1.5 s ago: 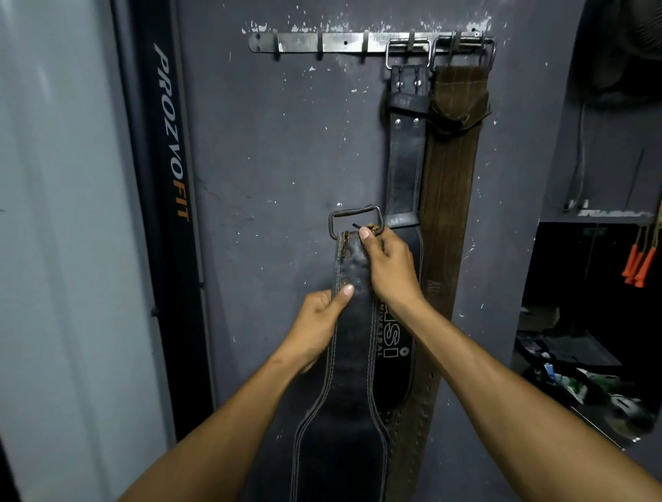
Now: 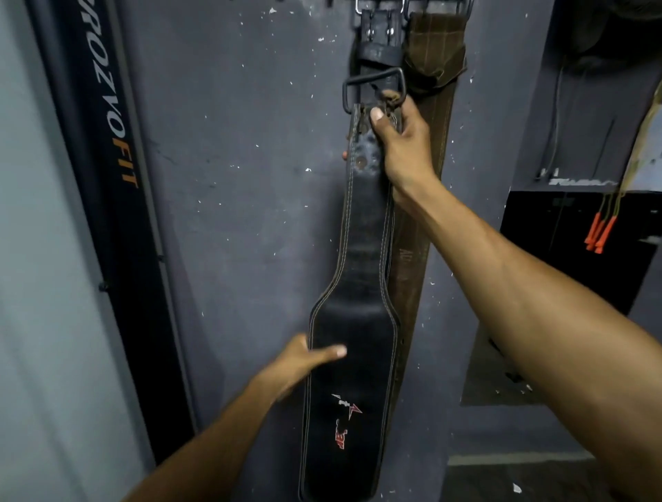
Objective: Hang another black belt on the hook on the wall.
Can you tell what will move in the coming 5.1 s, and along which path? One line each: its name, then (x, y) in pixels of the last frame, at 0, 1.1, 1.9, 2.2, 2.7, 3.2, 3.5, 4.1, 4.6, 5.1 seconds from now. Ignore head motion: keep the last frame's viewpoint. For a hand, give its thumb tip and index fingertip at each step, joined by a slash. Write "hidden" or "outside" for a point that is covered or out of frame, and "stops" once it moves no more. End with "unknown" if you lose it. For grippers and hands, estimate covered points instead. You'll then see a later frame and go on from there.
black leather belt with red logo: (350, 378) (346, 373) (338, 384) (334, 388) (325, 390) (334, 334) (343, 280) (339, 215) (344, 207) (334, 240)
left hand: (344, 356)/(336, 345) (351, 192)/(355, 179) (346, 181)/(340, 166) (338, 186)/(331, 171) (337, 184)/(335, 168) (318, 78)/(339, 103) (323, 5)/(337, 36) outside outside/(322, 15) (321, 73)/(331, 83)
right hand: (372, 117)/(375, 102) (351, 317)/(361, 287) (338, 333)/(341, 314) (347, 359)/(348, 340) (358, 134)/(353, 174) (368, 65)/(366, 109) outside/(371, 43) outside outside/(365, 10) (333, 36)/(332, 50)

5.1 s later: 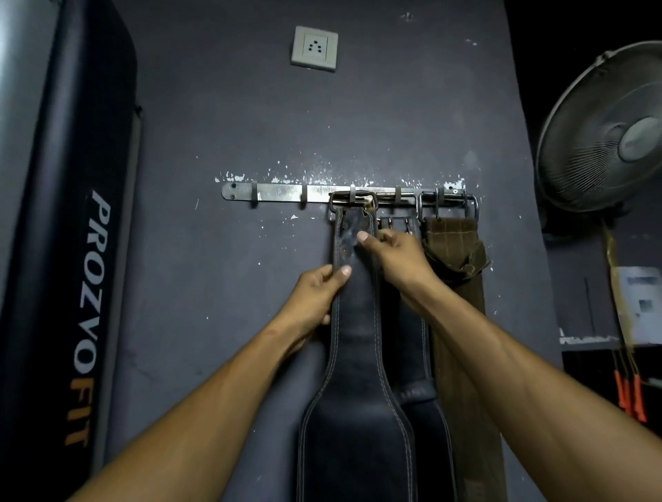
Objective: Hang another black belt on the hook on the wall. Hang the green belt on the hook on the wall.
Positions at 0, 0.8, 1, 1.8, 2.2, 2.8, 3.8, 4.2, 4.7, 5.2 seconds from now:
black leather belt with red logo: (356, 455) outside outside outside outside outside stops
left hand: (349, 270)/(358, 279) (342, 466)/(342, 438) outside outside outside unknown
right hand: (359, 238)/(361, 251) (378, 411)/(372, 398) outside/(386, 468) outside outside outside unknown

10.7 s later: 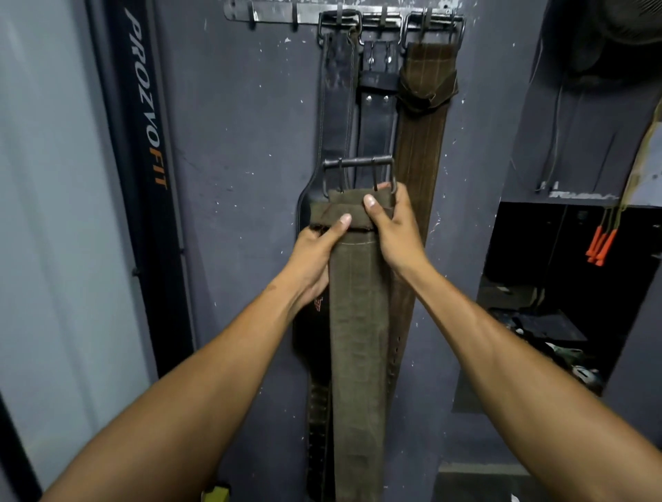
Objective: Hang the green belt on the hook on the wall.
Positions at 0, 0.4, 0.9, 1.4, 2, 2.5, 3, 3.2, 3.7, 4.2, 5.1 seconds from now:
green canvas belt with loop: (359, 352) (349, 342) (344, 357) (357, 336) (321, 243) (303, 188) (315, 203) (316, 208) (306, 233) (307, 251) (295, 250)
left hand: (349, 219)/(356, 215) (341, 206)/(346, 206) (355, 220)/(342, 195) (360, 185)/(336, 155) (314, 78)/(295, 32) (285, 30)/(282, 16) (282, 59)/(275, 55) (279, 69)/(282, 68) (277, 134)/(291, 140) (278, 219)/(289, 227) (280, 365)/(282, 359)
right hand: (365, 196)/(370, 191) (350, 367)/(348, 344) (376, 241)/(370, 233) (404, 154)/(388, 178) (343, 46)/(338, 82) (307, 4)/(313, 24) (301, 36)/(300, 58) (303, 46)/(302, 66) (299, 131)/(295, 138) (299, 210)/(297, 208) (297, 351)/(292, 343)

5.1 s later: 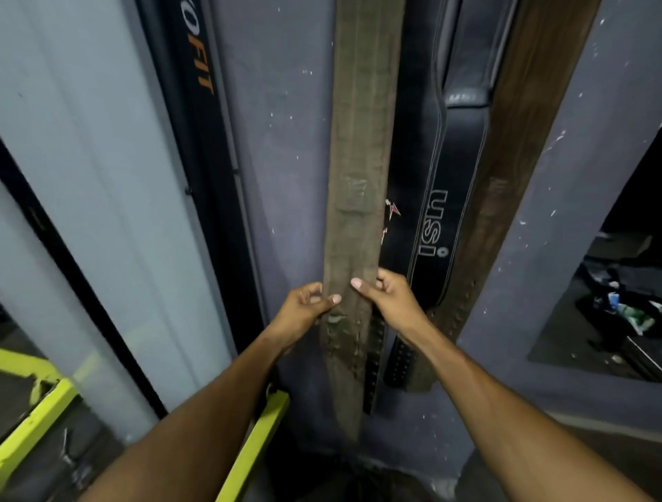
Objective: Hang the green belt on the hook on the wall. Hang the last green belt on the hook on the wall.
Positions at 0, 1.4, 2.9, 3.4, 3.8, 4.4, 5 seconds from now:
green canvas belt with loop: (357, 176) (366, 133) stops
green canvas belt: hidden (393, 455) (394, 490) (418, 480) (429, 477) (436, 445) (454, 370)
left hand: (337, 300)/(340, 294) (373, 481)/(370, 473) (384, 499)/(382, 494) (423, 473)/(420, 453) (424, 433)/(427, 431) (422, 290)/(427, 284) (443, 182)/(452, 202)
right hand: (356, 287)/(351, 279) (426, 471)/(430, 477) outside (424, 437)/(421, 450) (439, 423)/(433, 421) (475, 304)/(458, 299) (497, 210)/(493, 195)

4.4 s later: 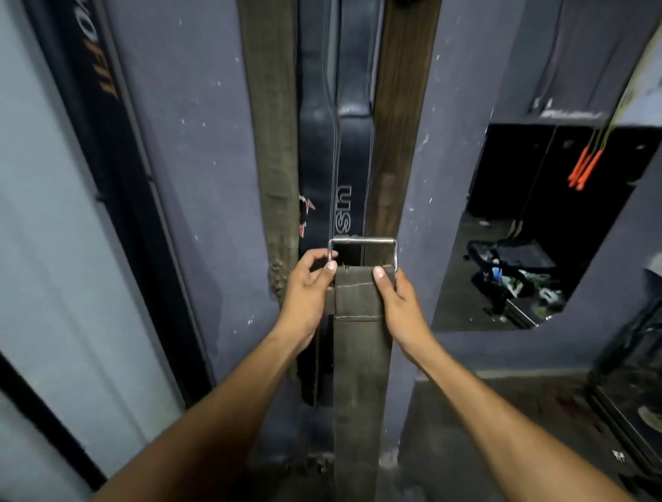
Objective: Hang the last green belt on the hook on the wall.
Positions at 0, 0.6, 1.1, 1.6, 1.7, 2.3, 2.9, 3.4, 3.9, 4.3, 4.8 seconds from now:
green canvas belt: (361, 388) (366, 322) (364, 284) (343, 280) (331, 289) (336, 296) (345, 288) (338, 259) (355, 242) (367, 254) (353, 285)
left hand: (335, 262)/(338, 258) (337, 172)/(346, 188) (329, 131)/(347, 128) (344, 105)/(349, 120) (330, 111)/(340, 124) (299, 158)/(307, 146) (344, 202)/(350, 194) (339, 307)/(336, 295) (361, 220)/(362, 213) (363, 305)/(363, 289) (340, 98)/(349, 114)
right hand: (375, 267)/(364, 267) (378, 192)/(375, 181) (362, 143)/(377, 127) (328, 168)/(330, 146) (346, 165)/(338, 153) (328, 158)/(313, 181) (358, 113)/(368, 117) (380, 66)/(392, 81) (373, 33)/(388, 45) (397, 46)/(411, 60) (366, 100)/(374, 111)

